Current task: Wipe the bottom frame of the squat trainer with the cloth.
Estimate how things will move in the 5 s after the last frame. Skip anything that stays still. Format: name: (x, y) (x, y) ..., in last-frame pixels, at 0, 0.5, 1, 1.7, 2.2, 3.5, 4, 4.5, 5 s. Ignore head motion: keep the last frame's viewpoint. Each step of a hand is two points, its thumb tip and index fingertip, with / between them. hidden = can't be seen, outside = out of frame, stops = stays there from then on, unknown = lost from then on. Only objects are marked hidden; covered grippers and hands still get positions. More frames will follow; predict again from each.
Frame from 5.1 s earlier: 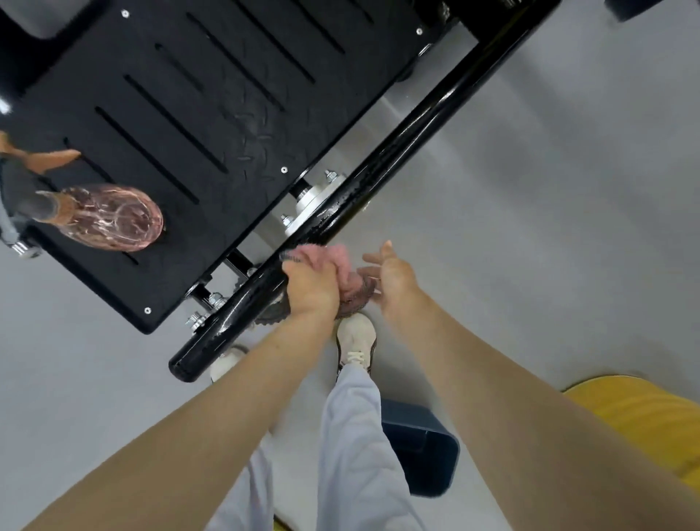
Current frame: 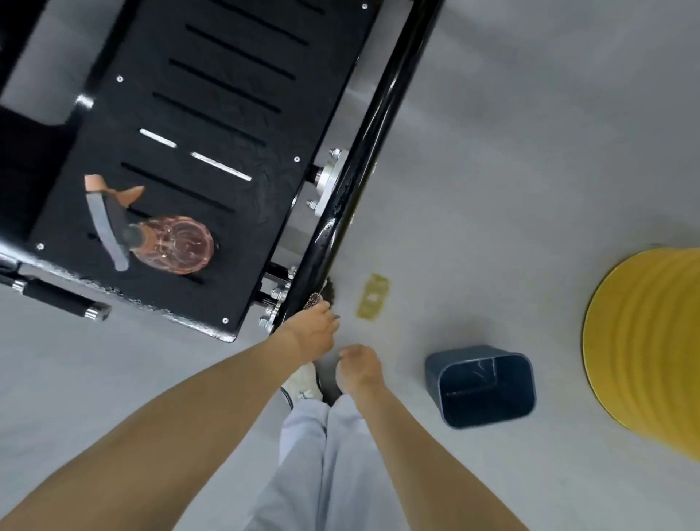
pink cleaning cloth: hidden (309, 376) (292, 299) (306, 315) hidden hidden hidden hidden hidden
pink spray bottle with grey trigger head: (164, 242) (164, 242) (164, 242) (183, 234) hidden hidden hidden hidden hidden
right hand: (348, 355)/(341, 356) (325, 348)/(319, 371) (281, 301)/(284, 301) (301, 254)/(290, 293) unknown

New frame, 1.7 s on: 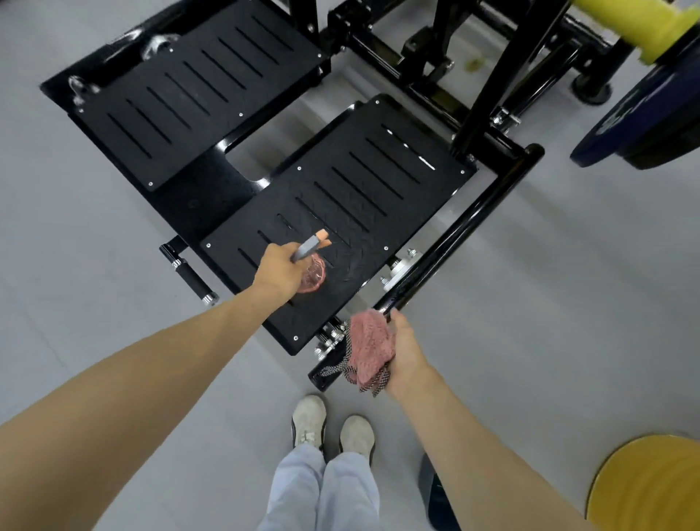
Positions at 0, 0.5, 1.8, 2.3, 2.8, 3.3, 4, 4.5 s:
pink cleaning cloth: (369, 348) (416, 217) outside outside outside outside outside outside
pink spray bottle with grey trigger head: (310, 269) (344, 13) outside outside outside outside outside outside
left hand: (307, 257)/(311, 257) outside unknown
right hand: (383, 308)/(361, 331) (419, 158)/(369, 181) outside outside outside outside outside outside/(189, 2)

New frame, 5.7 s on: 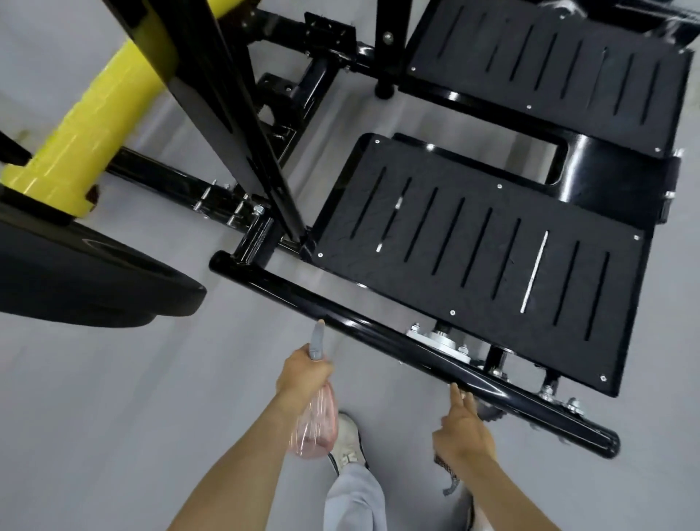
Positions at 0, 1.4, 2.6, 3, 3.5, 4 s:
pink cleaning cloth: (446, 465) (444, 459) outside outside outside outside
pink spray bottle with grey trigger head: (315, 414) (305, 410) (515, 469) (503, 511) (511, 510) (445, 502)
left hand: (328, 373)/(329, 367) (323, 373)/(326, 353) (532, 486)/(529, 448) (522, 467)/(522, 452) (567, 489)/(567, 475) (461, 450)/(451, 433)
right hand: (450, 432)/(459, 382) (448, 430)/(457, 386) (623, 526)/(607, 478) (625, 516)/(613, 458) outside/(624, 494) (625, 530)/(607, 485)

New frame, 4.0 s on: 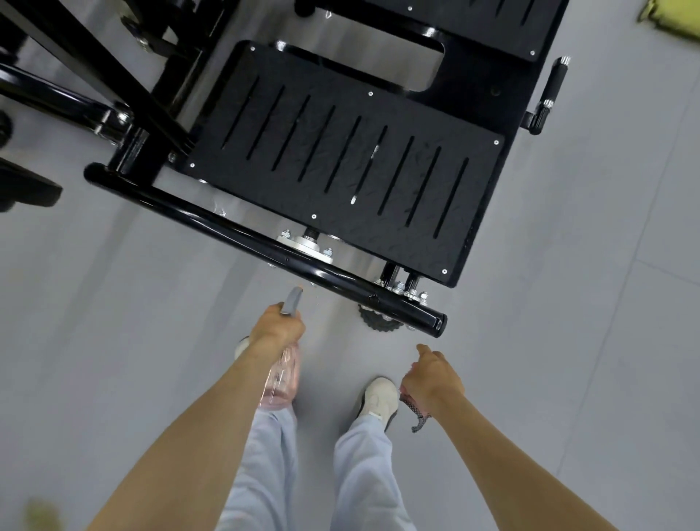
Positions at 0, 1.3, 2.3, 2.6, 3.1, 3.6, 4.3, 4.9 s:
pink cleaning cloth: (412, 405) (374, 293) (443, 317) (430, 325) (413, 336) (459, 321) (387, 285) (388, 284)
pink spray bottle with grey trigger head: (281, 367) (361, 208) stops
left hand: (295, 325)/(295, 315) (338, 240)/(308, 194) (404, 321)/(447, 301) (448, 327)/(448, 324) (393, 352)/(387, 348) (439, 316)/(467, 302) (384, 297)/(396, 287) (378, 299)/(398, 285)
right hand: (416, 378)/(419, 350) (373, 314)/(375, 299) (453, 345)/(448, 333) (457, 355)/(447, 344) (465, 368)/(458, 351) (454, 350)/(444, 342) (442, 323)/(433, 329) (443, 324)/(441, 321)

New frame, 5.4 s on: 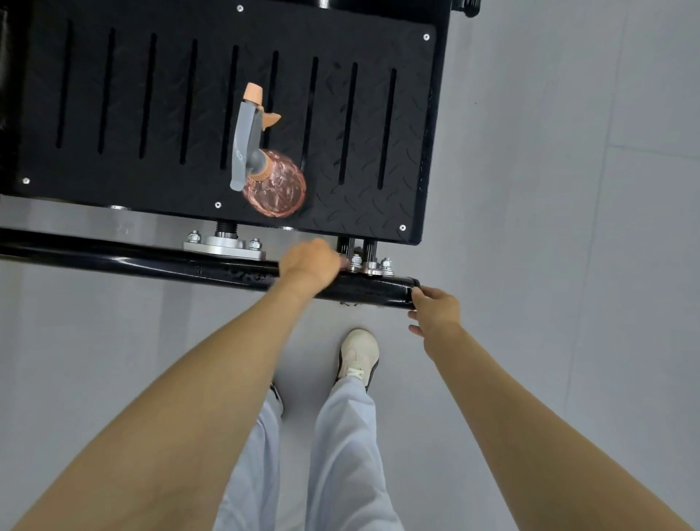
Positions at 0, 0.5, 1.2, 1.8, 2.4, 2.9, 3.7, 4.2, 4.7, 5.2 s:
pink cleaning cloth: (340, 263) (208, 245) (106, 234) (80, 231) (54, 228) (19, 223) outside outside outside outside
left hand: (333, 254)/(322, 260) (188, 282)/(202, 236) (93, 241)/(124, 234) (92, 223)/(99, 226) (40, 254)/(58, 219) outside/(17, 222) outside outside outside outside
right hand: (415, 290)/(413, 288) (367, 312)/(361, 272) (243, 298)/(251, 254) (216, 279)/(224, 234) (120, 254)/(114, 219) (71, 264)/(94, 242) (78, 260)/(97, 234) (74, 261)/(95, 233) (76, 262)/(96, 232) (88, 264)/(104, 235)

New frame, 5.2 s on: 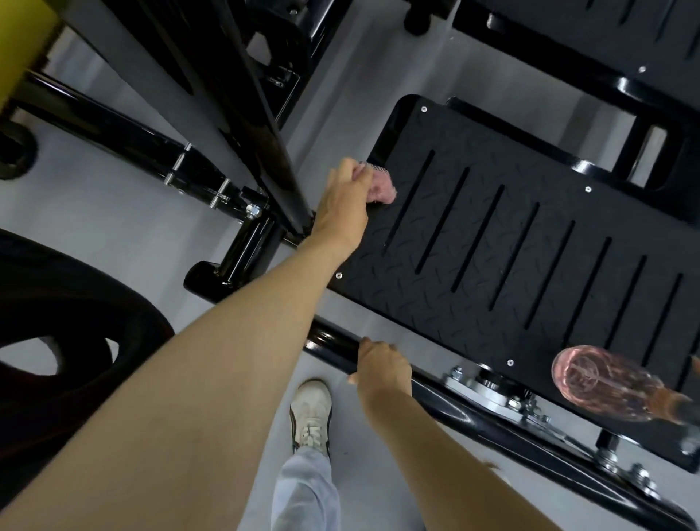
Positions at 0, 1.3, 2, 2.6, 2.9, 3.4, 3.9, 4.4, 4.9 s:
pink cleaning cloth: (374, 185) (170, 261) (196, 260) (210, 299) (290, 339) (395, 386) (399, 391) (403, 395) (573, 482)
left hand: (375, 178)/(371, 180) (183, 281)/(195, 272) (186, 264)/(199, 257) (209, 289)/(202, 296) (270, 324)/(292, 334) (415, 377)/(395, 382) unknown
right hand: (359, 370)/(373, 339) (349, 370)/(368, 346) (346, 368)/(366, 347) (347, 365)/(366, 332) (415, 428)/(435, 383) (480, 481)/(497, 418) (557, 499)/(578, 445) outside/(654, 477) outside/(691, 494)

